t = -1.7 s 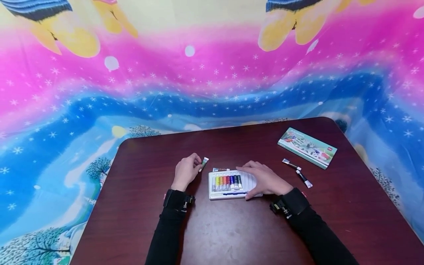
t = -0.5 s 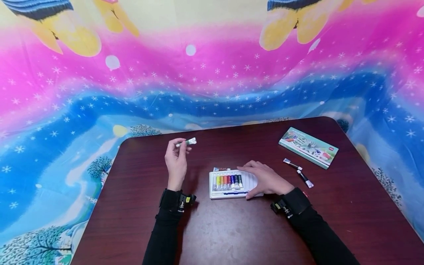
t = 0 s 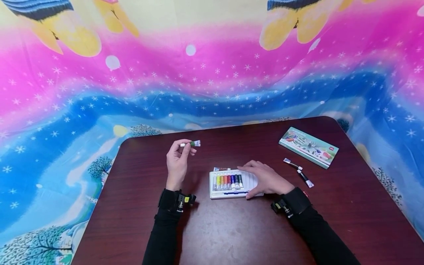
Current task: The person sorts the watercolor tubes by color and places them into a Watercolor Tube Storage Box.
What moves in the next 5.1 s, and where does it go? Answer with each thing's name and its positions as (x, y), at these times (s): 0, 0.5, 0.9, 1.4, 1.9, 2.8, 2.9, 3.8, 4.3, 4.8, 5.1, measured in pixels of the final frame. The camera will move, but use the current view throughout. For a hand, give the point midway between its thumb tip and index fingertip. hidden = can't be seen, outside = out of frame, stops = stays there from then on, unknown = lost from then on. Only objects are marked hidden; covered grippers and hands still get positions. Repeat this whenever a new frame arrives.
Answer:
green paint tube: (191, 144) (193, 147) (190, 149) (193, 150) (209, 154) (242, 177) stops
left hand: (190, 144) (191, 144) (192, 142) (196, 144) (214, 154) (245, 176) (245, 176) (245, 179) (232, 180) (220, 184) (220, 184)

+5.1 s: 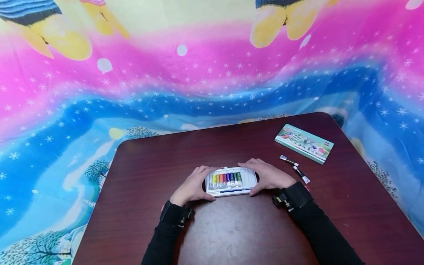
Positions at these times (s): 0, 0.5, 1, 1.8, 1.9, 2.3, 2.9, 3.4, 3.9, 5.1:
black paint tube: (301, 174) (302, 175) (302, 175) (294, 169) (287, 166) (279, 152) (278, 151) (278, 163) (279, 169) (279, 169)
left hand: (217, 184) (216, 184) (216, 184) (216, 184) (216, 184) (216, 184) (216, 184) (217, 184) (217, 184) (220, 171)
right hand: (244, 179) (262, 160) (298, 166) (291, 162) (287, 160) (284, 147) (279, 145) (276, 161) (286, 156) (241, 180)

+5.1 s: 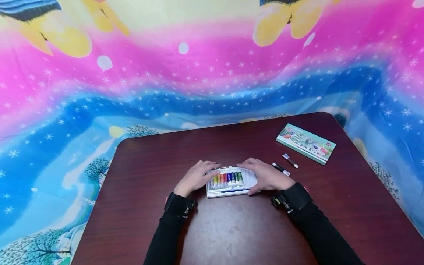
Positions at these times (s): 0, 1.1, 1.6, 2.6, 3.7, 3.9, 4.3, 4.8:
reddish-brown paint tube: (223, 167) (227, 163) (216, 160) (202, 150) (193, 147) (195, 147) (202, 150) (204, 149)
left hand: (221, 171) (228, 171) (214, 162) (208, 153) (195, 138) (197, 140) (204, 143) (207, 147)

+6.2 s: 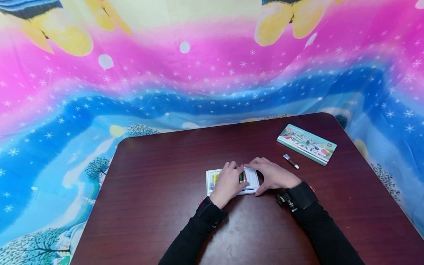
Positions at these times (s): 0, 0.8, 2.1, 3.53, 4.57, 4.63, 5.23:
dark brown paint tube: (291, 161) (291, 161) hidden (282, 155) (280, 146) (279, 145) (289, 136)
left hand: (247, 176) (247, 175) (218, 184) stops
right hand: (249, 180) (250, 180) (283, 155) (288, 155) (281, 146) (281, 144) (287, 131)

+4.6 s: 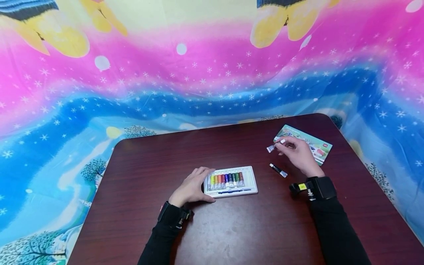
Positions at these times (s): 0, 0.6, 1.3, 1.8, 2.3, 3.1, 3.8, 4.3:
dark brown paint tube: (276, 145) (285, 137) (280, 138) (274, 144) (245, 170) (245, 178) stops
right hand: (278, 144) (283, 132) (279, 135) (272, 143) (243, 169) (242, 176) (244, 178) (255, 163)

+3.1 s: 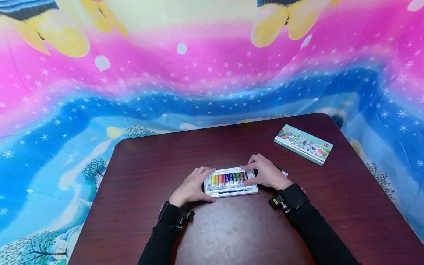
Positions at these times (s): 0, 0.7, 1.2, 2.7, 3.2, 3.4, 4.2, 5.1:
black paint tube: (284, 173) (284, 173) hidden (276, 149) (275, 143) (275, 143) (266, 151) (249, 176)
right hand: (243, 176) (245, 177) (255, 163) (274, 145) (275, 140) (274, 141) (264, 151) (246, 175)

